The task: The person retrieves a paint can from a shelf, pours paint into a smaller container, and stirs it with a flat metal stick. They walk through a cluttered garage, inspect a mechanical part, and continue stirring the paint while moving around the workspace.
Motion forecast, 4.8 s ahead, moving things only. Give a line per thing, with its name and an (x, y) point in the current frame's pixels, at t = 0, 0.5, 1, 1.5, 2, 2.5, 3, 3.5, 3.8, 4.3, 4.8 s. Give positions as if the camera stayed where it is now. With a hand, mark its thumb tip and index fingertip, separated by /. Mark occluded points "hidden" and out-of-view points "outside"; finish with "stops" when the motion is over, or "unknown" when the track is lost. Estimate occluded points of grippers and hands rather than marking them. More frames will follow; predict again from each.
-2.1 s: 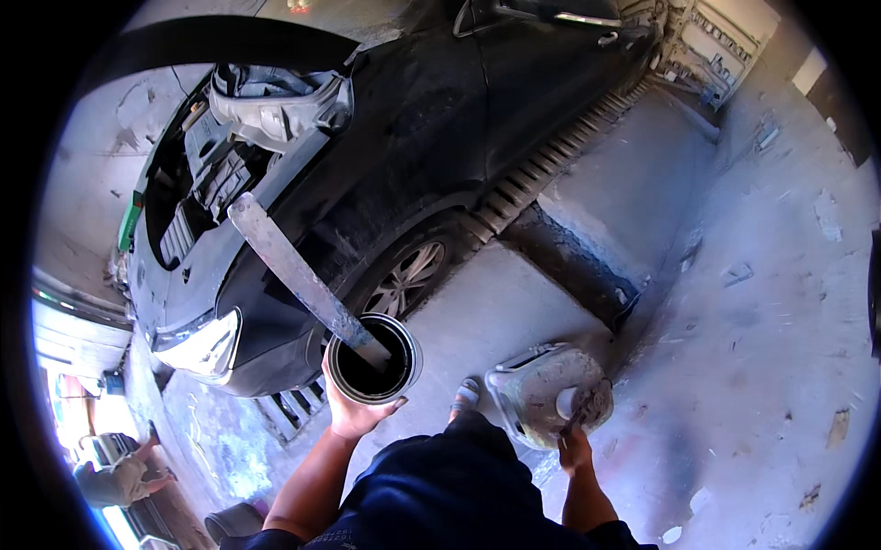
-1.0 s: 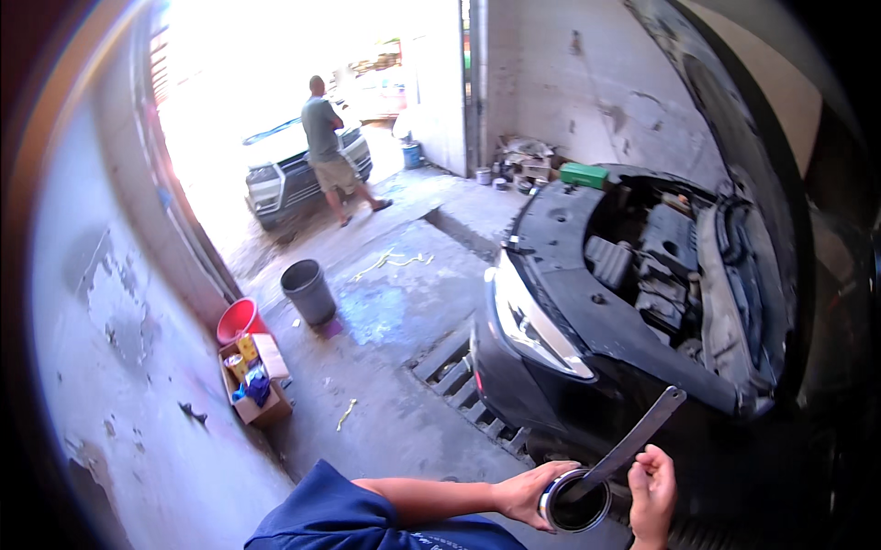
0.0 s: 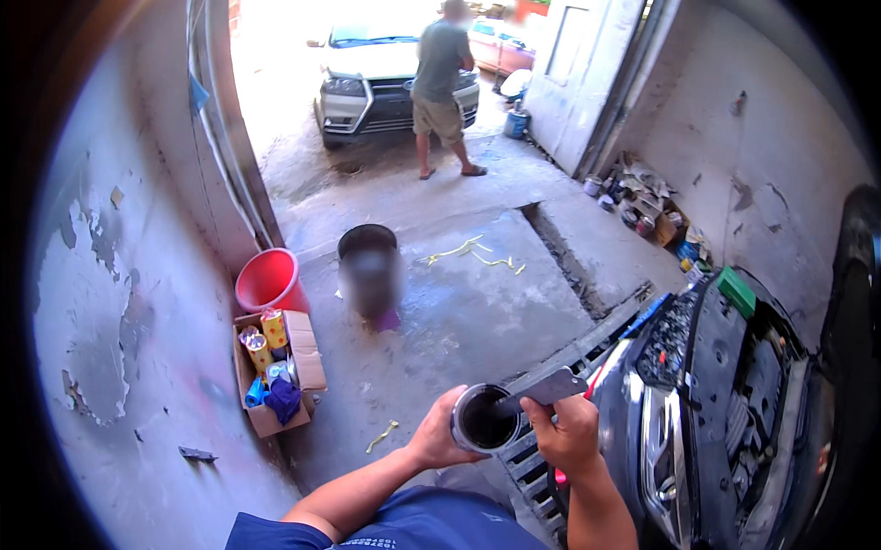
open metal can of black paint: (485, 418) (450, 264) (448, 194) (427, 145) (410, 112) (375, 104) (328, 97) (306, 96) (291, 99) (273, 100) (258, 99)
flat metal stirring stick: (540, 393) (483, 219) (461, 161) (444, 109) (423, 81) (381, 75) (336, 71) (313, 72) (296, 78) (276, 81) (258, 82)
left hand: (487, 453)/(478, 392) (463, 293)/(437, 244) (457, 216)/(434, 180) (434, 157)/(416, 136) (419, 122)/(397, 104) (386, 111)/(362, 100) (337, 102)/(316, 94) (314, 101)/(296, 95) (299, 103)/(282, 99) (278, 103)/(265, 100) (263, 100)/(252, 99)
right hand: (527, 402)/(535, 397) (474, 226)/(477, 220) (454, 165)/(456, 157) (439, 112)/(439, 109) (420, 85)/(419, 82) (378, 79)/(377, 76) (334, 74)/(332, 71) (313, 74)/(312, 73) (295, 79)/(294, 78) (275, 83)/(276, 82) (257, 82)/(258, 83)

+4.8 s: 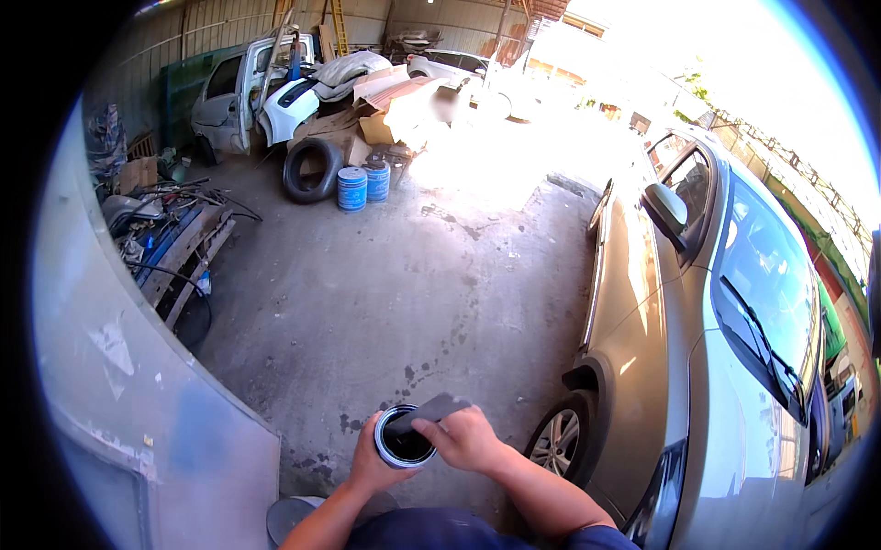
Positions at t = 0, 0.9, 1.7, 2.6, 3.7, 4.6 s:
open metal can of black paint: (405, 437) (426, 223) (461, 166) (483, 135) (496, 115) hidden
flat metal stirring stick: (427, 414) (449, 187) (479, 143) (500, 124) (509, 110) (515, 109)
left hand: (418, 468)/(381, 414) (426, 240)/(413, 207) (461, 177)/(453, 156) (484, 142)/(477, 129) (496, 120)/(492, 110) unknown
right hand: (420, 424)/(425, 419) (445, 189)/(446, 189) (476, 143)/(476, 144) (498, 124)/(497, 124) (511, 109)/(511, 110) (526, 106)/(525, 106)

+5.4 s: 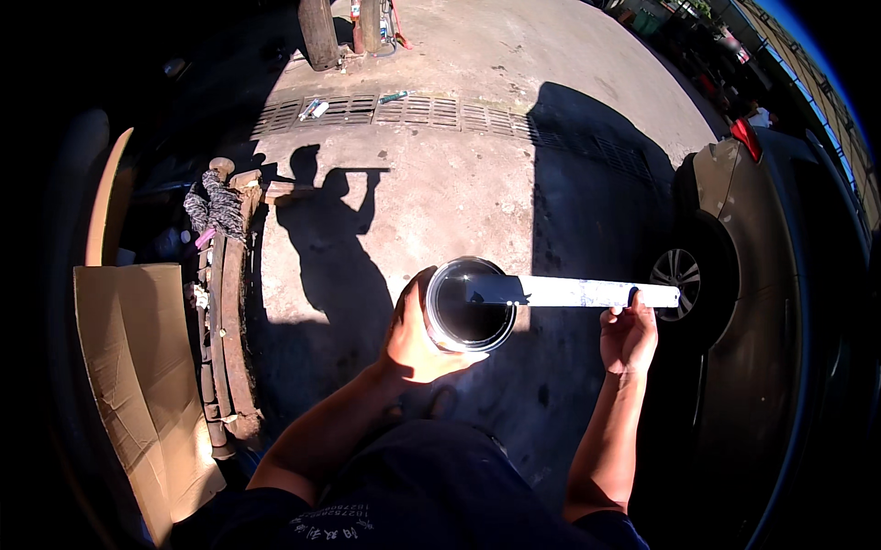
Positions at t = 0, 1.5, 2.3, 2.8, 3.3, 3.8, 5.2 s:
open metal can of black paint: (469, 305) (525, 298) (501, 287) (483, 240) (489, 207) (525, 241) outside
flat metal stirring stick: (571, 291) (613, 283) (602, 264) (594, 232) (578, 222) (645, 254) outside
left hand: (478, 353)/(437, 269) (532, 345)/(500, 254) (503, 326)/(462, 253) (494, 286)/(453, 206) (499, 254)/(467, 170) (521, 277)/(514, 200) outside
right hand: (643, 292)/(636, 292) (680, 289)/(675, 284) (627, 251)/(623, 255) (656, 233)/(652, 230) (643, 224)/(641, 221) (667, 257)/(664, 259) outside

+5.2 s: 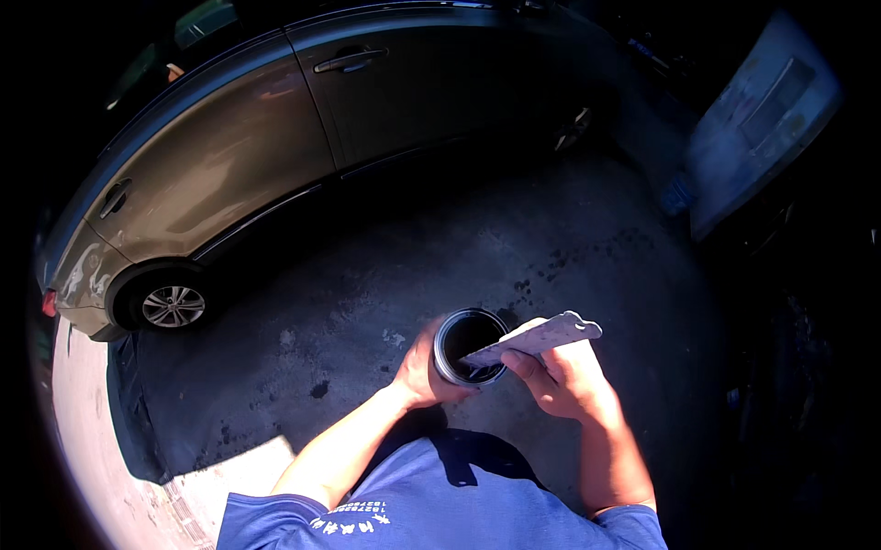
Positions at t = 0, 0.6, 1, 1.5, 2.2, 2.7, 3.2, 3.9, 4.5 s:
open metal can of black paint: (471, 348) (608, 220) (649, 187) (654, 146) (672, 125) (674, 114) (670, 92) (666, 74) (659, 60)
flat metal stirring stick: (531, 341) (666, 200) (711, 181) (711, 130) (710, 117) (687, 97) (676, 86) (662, 64) (656, 53)
left hand: (476, 392)/(466, 321) (599, 248)/(606, 190) (650, 207)/(648, 171) (656, 159)/(651, 136) (674, 134)/(669, 119) (678, 119)/(674, 113) (672, 97)/(667, 87) (672, 78)/(660, 70) (663, 64)/(654, 56)
right hand: (511, 351)/(511, 342) (656, 193)/(657, 188) (711, 179)/(707, 184) (717, 128)/(715, 133) (706, 115)/(707, 118) (686, 98)/(688, 100) (680, 158)/(678, 157) (684, 144)/(683, 144) (682, 133)/(681, 138)

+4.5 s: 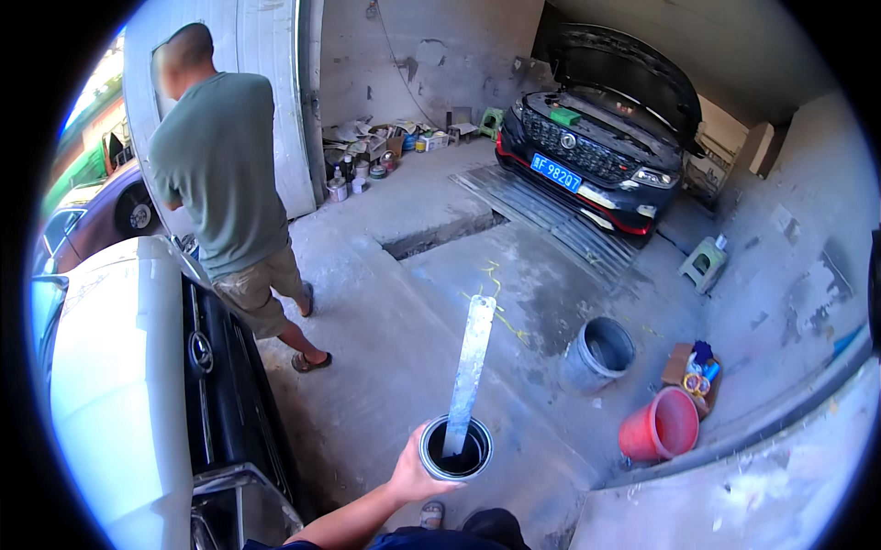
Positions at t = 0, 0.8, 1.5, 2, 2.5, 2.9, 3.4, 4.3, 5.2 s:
open metal can of black paint: (456, 448) (498, 225) (543, 172) (603, 183) (629, 184) (642, 185) (657, 186) (582, 154) (513, 119)
flat metal stirring stick: (468, 377) (489, 183) (560, 148) (621, 168) (648, 175) (663, 180) (668, 179) (588, 138) (509, 106)
left hand: (465, 484)/(437, 422) (515, 244)/(478, 214) (523, 153)/(520, 151) (558, 142)/(569, 147) (591, 146)/(590, 152) (609, 150)/(609, 153) (629, 158)/(629, 160) (538, 127)/(541, 129) (484, 104)/(488, 108)
right hand: outside (551, 279)/(546, 281) (561, 167)/(548, 179) (619, 179)/(609, 190) (641, 181)/(633, 191) (653, 180)/(645, 193) (668, 182)/(660, 193) (595, 149)/(585, 158) (523, 114)/(517, 120)

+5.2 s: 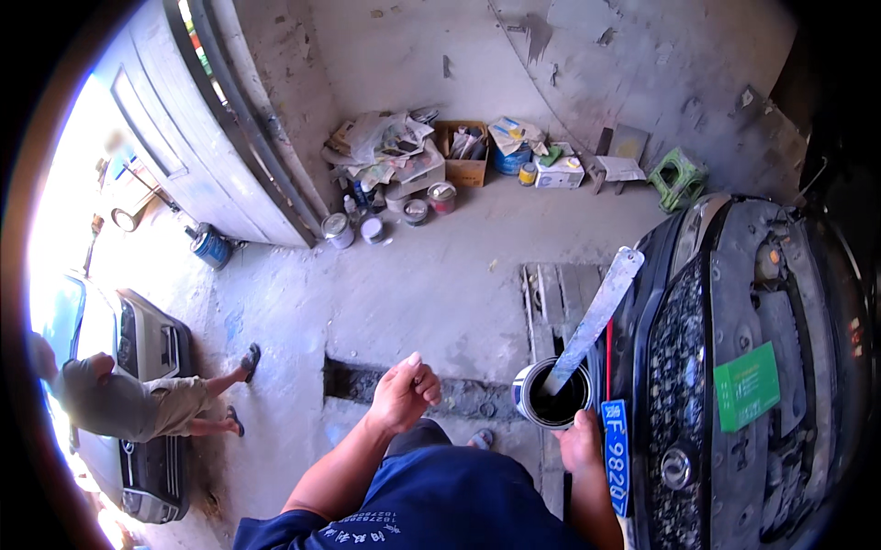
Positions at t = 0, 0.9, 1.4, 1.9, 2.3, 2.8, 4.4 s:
open metal can of black paint: (552, 393) (577, 186) (610, 138) (648, 135) (685, 139) (726, 161) (785, 191)
flat metal stirring stick: (596, 320) (605, 156) (623, 121) (668, 130) (704, 140) (742, 163) (792, 193)
left hand: (414, 355)/(414, 382) (505, 157)/(508, 160) (564, 121)/(562, 125) (618, 114)/(618, 119) (661, 127)/(660, 129) (699, 140)/(700, 141) (775, 179)/(776, 180)
right hand: (579, 414)/(575, 385) (595, 189)/(587, 192) (621, 137)/(618, 146) (658, 133)/(655, 146) (692, 136)/(688, 150) (733, 160)/(729, 171) (790, 190)/(785, 198)

